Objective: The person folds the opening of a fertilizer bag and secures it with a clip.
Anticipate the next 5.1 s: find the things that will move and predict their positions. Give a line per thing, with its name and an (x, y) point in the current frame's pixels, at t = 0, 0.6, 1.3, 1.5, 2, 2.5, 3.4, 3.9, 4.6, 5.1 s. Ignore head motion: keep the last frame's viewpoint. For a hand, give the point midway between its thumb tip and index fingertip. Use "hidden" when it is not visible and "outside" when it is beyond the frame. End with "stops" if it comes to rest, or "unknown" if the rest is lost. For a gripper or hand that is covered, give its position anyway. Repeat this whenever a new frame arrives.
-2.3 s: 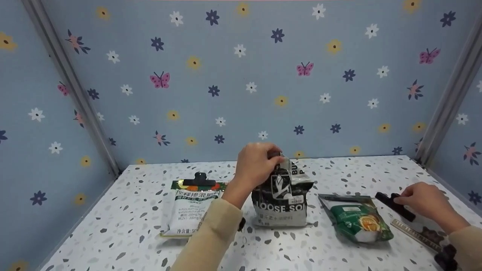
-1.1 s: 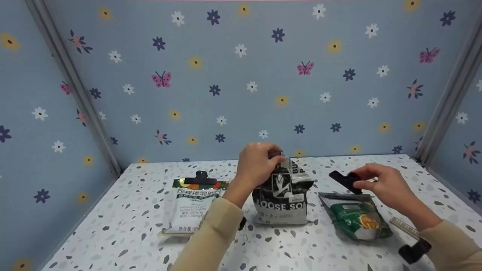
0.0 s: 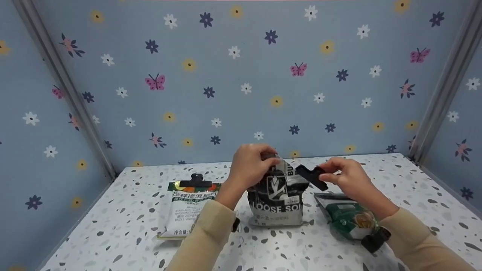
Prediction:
black plastic bag clip: (313, 177) (306, 172) (302, 171) (301, 172) (293, 172) (292, 173) (288, 167) (285, 164) (282, 168) (281, 177)
left hand: (274, 154) (274, 153) (275, 152) (275, 152) (275, 150) (274, 151) (240, 160) (243, 171) (246, 178) (248, 188)
right hand: (311, 170) (306, 165) (301, 163) (300, 163) (291, 161) (289, 161) (292, 173) (291, 173) (285, 187) (283, 191)

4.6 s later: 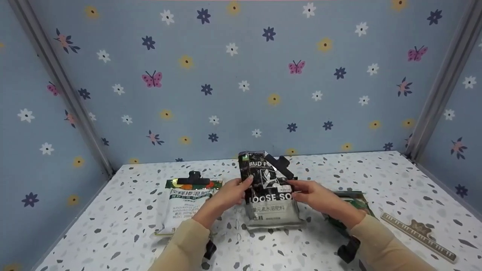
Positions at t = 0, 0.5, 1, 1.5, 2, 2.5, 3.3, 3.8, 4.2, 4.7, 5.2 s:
black plastic bag clip: (279, 166) (278, 175) stops
left hand: (244, 175) (246, 185) (244, 186) (251, 180) (285, 179) (316, 179) (315, 171) (313, 173) (311, 175) (312, 172) (314, 173)
right hand: (283, 184) (280, 189) (280, 189) (294, 187) (322, 182) (350, 173) (355, 177) (353, 184) (356, 186) (361, 182) (363, 174)

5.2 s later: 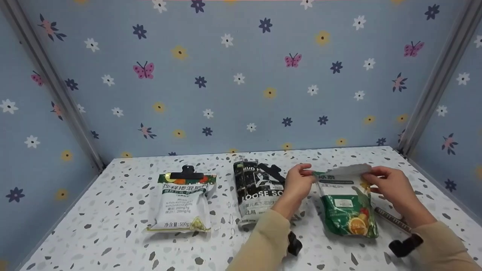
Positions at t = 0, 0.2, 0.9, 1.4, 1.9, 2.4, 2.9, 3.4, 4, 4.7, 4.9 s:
left hand: (309, 168) (313, 168) (312, 163) (314, 160) (316, 158) (319, 163) (322, 166) stops
right hand: (357, 169) (359, 167) (362, 170) (367, 166) (373, 162) (374, 165) (374, 165) (372, 159) (329, 169) (338, 171) (346, 171)

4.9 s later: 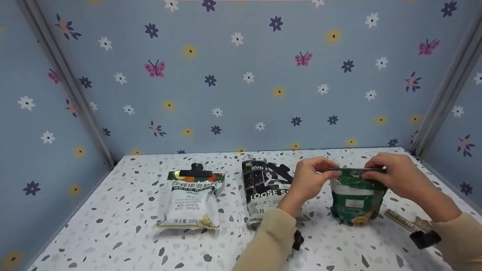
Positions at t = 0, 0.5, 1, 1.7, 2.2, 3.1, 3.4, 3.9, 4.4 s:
long metal clip: (416, 227) (416, 227) (416, 227) (421, 231) (422, 234) (414, 184) (413, 167) (393, 156) (369, 165)
left hand: (334, 167) (338, 169) (336, 169) (336, 169) (336, 169) (335, 172) (335, 172) (336, 172) (338, 176)
right hand: (357, 171) (377, 176) (389, 183) (410, 212) (411, 218) (415, 168) (419, 152) (397, 145) (372, 156)

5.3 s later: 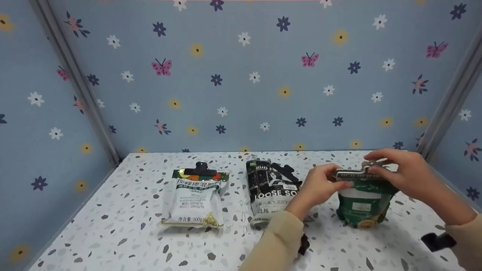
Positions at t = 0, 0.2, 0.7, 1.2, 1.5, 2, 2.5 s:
long metal clip: (368, 174) (369, 174) (371, 173) (371, 173) (368, 170) (360, 163) hidden
left hand: (343, 177) (343, 180) (338, 190) (338, 194) (337, 190) (334, 185) unknown
right hand: (361, 160) (369, 162) (381, 174) (376, 190) (374, 187) (369, 185) unknown

